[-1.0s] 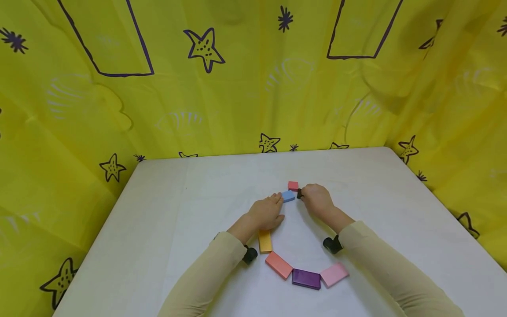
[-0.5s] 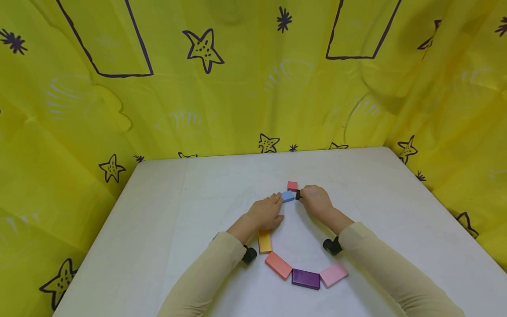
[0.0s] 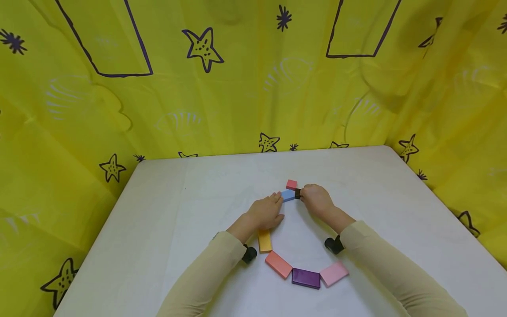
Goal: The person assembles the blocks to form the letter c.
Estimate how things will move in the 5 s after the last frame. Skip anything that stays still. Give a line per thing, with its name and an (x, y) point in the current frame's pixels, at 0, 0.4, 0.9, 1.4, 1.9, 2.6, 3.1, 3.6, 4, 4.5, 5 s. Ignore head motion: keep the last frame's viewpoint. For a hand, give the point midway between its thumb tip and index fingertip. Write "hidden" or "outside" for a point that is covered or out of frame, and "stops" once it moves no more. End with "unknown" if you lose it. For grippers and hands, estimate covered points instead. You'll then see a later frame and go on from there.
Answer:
small coral-red square block: (292, 184) (292, 184) (292, 184) (292, 184) (292, 184) (290, 184) (289, 185) (290, 183) (295, 180) (312, 182) (321, 191)
right hand: (307, 200) (306, 200) (306, 200) (305, 201) (301, 185) (293, 186) (292, 191) (293, 188) (299, 183) (318, 187) (326, 193)

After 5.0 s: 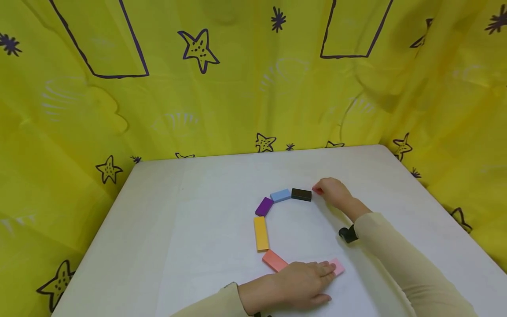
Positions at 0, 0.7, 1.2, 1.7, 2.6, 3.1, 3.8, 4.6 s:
small coral-red square block: (317, 189) (324, 198) (327, 204) (331, 211) (339, 226) (342, 233) (343, 244) hidden
right hand: (322, 191) (327, 201) (330, 207) (334, 215) (343, 233) (345, 240) (346, 252) unknown

